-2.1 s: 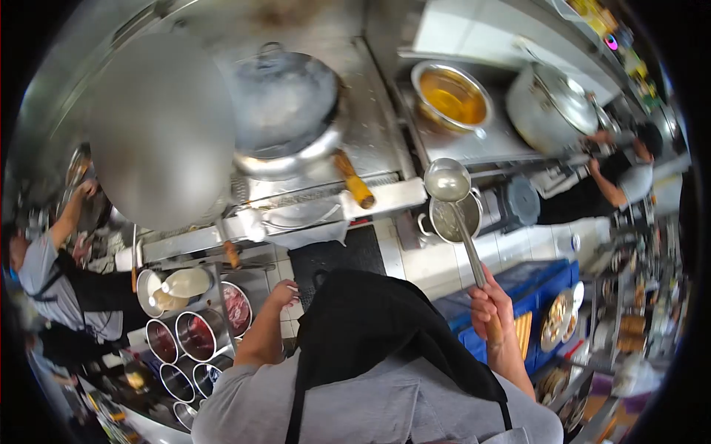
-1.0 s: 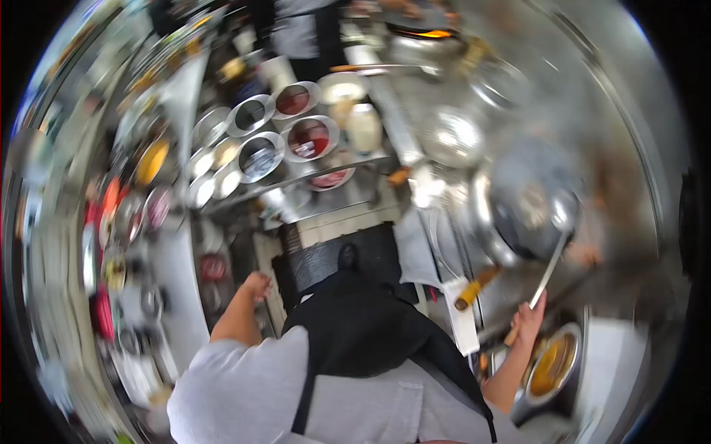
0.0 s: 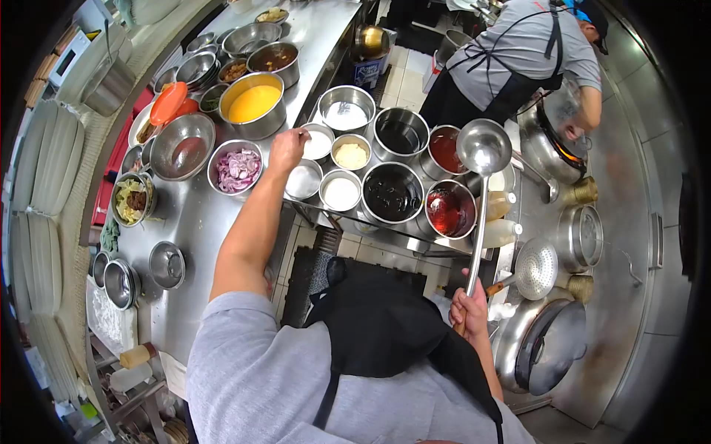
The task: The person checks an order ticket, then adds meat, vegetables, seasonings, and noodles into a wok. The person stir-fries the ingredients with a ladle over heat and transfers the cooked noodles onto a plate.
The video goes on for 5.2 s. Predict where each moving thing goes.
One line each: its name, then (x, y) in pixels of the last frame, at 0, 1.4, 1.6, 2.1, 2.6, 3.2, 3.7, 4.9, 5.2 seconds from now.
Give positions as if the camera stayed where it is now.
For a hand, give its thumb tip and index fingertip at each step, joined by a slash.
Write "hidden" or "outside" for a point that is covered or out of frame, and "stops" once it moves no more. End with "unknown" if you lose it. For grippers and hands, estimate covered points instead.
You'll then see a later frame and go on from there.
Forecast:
long steel ladle with wooden handle: (482, 211) (476, 184) (472, 186) (457, 188) (447, 194) (417, 209) (424, 202) (416, 202) (424, 201)
small metal seasoning spoon: hidden (326, 189) (327, 191) (324, 192) (327, 193) (310, 179) (306, 139) (315, 144) (328, 156)
left hand: (306, 136)/(305, 136) (319, 186)/(324, 188) (317, 187)/(323, 188) (314, 187)/(321, 190) (315, 188)/(321, 190) (311, 173)/(318, 175) (303, 136)/(300, 138) (295, 145)/(303, 144) (321, 153)/(323, 155)
right hand: (462, 294)/(464, 272) (473, 256)/(473, 236) (470, 257)/(469, 237) (461, 264)/(459, 242) (452, 269)/(450, 246) (452, 289)/(449, 251) (447, 288)/(450, 250) stops

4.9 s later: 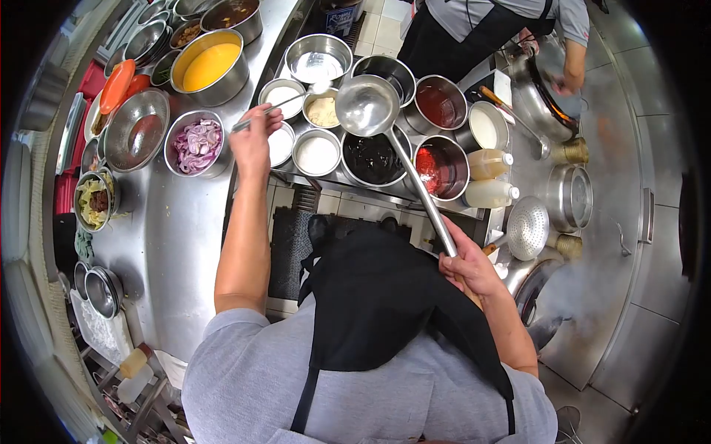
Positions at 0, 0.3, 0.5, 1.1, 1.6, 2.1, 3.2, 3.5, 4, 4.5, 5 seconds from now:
long steel ladle with wooden handle: (409, 169) (418, 168) (427, 169) (430, 167) (426, 166) (422, 167) (412, 204) (433, 197) (436, 220) (547, 352) (540, 347)
small metal seasoning spoon: (283, 103) (299, 115) (299, 118) (279, 129) (298, 118) (297, 111) (269, 116) stops
left hand: (258, 110)/(268, 107) (291, 113)/(294, 115) (295, 116)/(299, 119) (284, 122)/(292, 123) (280, 117)/(289, 117) (296, 109)/(297, 108) (280, 143)/(284, 147) (306, 174)/(306, 172) (337, 223)/(337, 218) (429, 274)/(429, 269) (528, 348)/(531, 345)
right hand: (444, 264)/(442, 216) (446, 267)/(445, 220) (449, 267)/(452, 222) (452, 264)/(455, 219) (450, 260)/(451, 213) (448, 262)/(448, 214) (432, 297)/(442, 252) (439, 311)/(453, 266) (444, 316)/(449, 273) (518, 390)/(528, 373) (517, 368)/(525, 358)

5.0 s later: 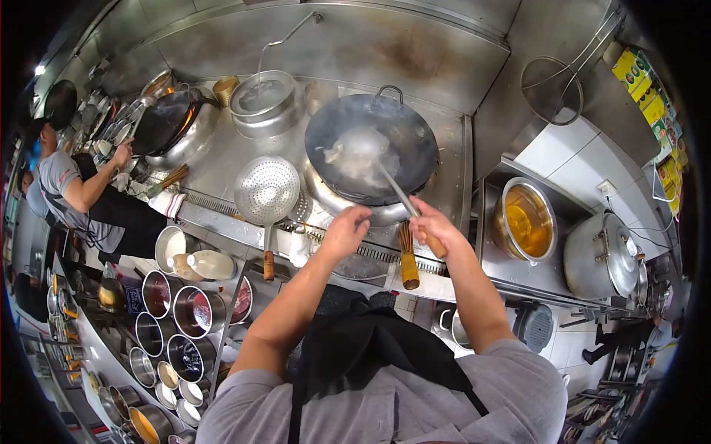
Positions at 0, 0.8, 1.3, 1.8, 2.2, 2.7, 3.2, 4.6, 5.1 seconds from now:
long steel ladle with wooden handle: (391, 181) (398, 201) (379, 184) (374, 191) (231, 264) (156, 375) (155, 376) (270, 244) (429, 178)
steel bowl for chopped vegetables: outside outside outside outside outside outside outside (198, 394) (326, 164)
left hand: (366, 225)/(366, 216) (223, 350)/(221, 343) outside outside outside outside outside (211, 406)/(198, 395) (311, 188)/(293, 157)
right hand: (412, 225)/(410, 199) (413, 232)/(411, 206) (387, 221)/(385, 203) (374, 219)/(380, 198) (264, 322)/(267, 288) (186, 395)/(176, 375) (181, 393)/(167, 369) (347, 338)/(332, 275) (440, 238)/(443, 207)

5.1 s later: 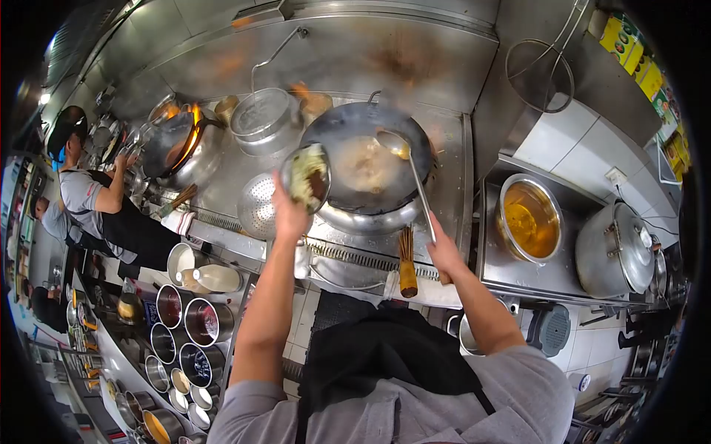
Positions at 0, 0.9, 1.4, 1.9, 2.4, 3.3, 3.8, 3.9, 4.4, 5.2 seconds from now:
long steel ladle with wooden handle: (417, 183) (410, 187) (363, 169) (349, 177) (389, 199) (406, 193) (414, 180) (406, 184) (388, 164) (359, 196)
steel bowl for chopped vegetables: (306, 180) (248, 191) outside outside hidden hidden hidden hidden hidden hidden
plastic bottle of pale yellow liquid: (217, 277) (217, 277) (217, 277) (217, 277) (214, 265) (326, 134) (251, 183) (225, 219) (220, 274) (228, 278)
left hand: (297, 203)/(278, 174) (250, 218)/(228, 203) outside (210, 370)/(207, 365) (229, 265)/(209, 275) (331, 133)/(339, 121) (261, 206)/(233, 181) (241, 234)/(211, 217) (232, 284)/(209, 283) (206, 268)/(185, 271)
right hand: (432, 245)/(434, 213) (417, 246)/(423, 218) (376, 194)/(376, 191) (364, 210)/(365, 190) (394, 261)/(407, 234) (410, 257)/(413, 228) (411, 230)/(423, 200) (403, 236)/(415, 207) (402, 203)/(403, 174) (398, 252)/(388, 213)

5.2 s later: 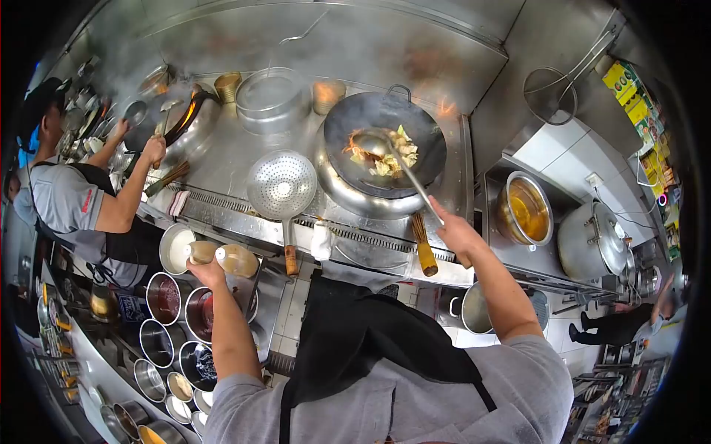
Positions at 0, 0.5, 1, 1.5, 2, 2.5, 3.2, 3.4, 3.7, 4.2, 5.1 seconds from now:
long steel ladle with wooden handle: (409, 175) (417, 176) (417, 180) (411, 192) (429, 181) (427, 181) (417, 188) (427, 179) (408, 193) (412, 185) (415, 183)
plastic bottle of dark soy sauce: (203, 253) (150, 224) (201, 170) (253, 138) (348, 149) (362, 135) (331, 147) (302, 145) (286, 162) (316, 157) (193, 239)
left hand: (215, 251)/(188, 256) (156, 220)/(129, 224) (194, 165)/(160, 157) (258, 133)/(231, 114) (367, 153)/(374, 124) (380, 145)/(381, 111) (340, 159)/(347, 128) (320, 155)/(320, 115) (301, 168)/(301, 127) (324, 167)/(335, 133) (205, 243)/(172, 220)
right hand: (444, 228)/(436, 193) (453, 233)/(445, 201) (440, 230)/(435, 198) (423, 231)/(429, 201) (447, 238)/(450, 209) (441, 232)/(445, 205) (437, 239)/(437, 211) (432, 224)/(438, 196) (417, 216)/(424, 193) (425, 219)/(429, 196) (428, 220)/(427, 191)

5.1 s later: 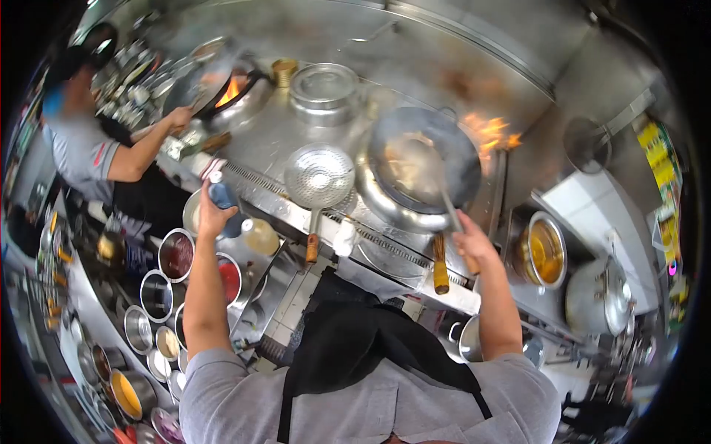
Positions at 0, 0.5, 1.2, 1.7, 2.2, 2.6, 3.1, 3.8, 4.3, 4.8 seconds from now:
long steel ladle with wooden handle: (447, 202) (441, 188) (440, 190) (445, 199) (444, 204) hidden hidden (444, 210) (445, 215) (463, 195)
plastic bottle of dark soy sauce: (223, 204) (228, 238) stops
steel bowl of yellow noodles: hidden outside outside outside outside outside outside outside outside (232, 434)
left hand: (236, 210)/(209, 181) (211, 314)/(184, 310) outside outside outside outside outside outside outside outside/(227, 437)
right hand: (453, 238)/(457, 211) (451, 230)/(448, 203) (441, 248)/(445, 221) (440, 260)/(445, 234) (439, 257)/(443, 231) (364, 323)/(355, 306) (408, 306)/(409, 299) (379, 311)/(376, 304) (433, 284)/(425, 277) (492, 249)/(500, 225)

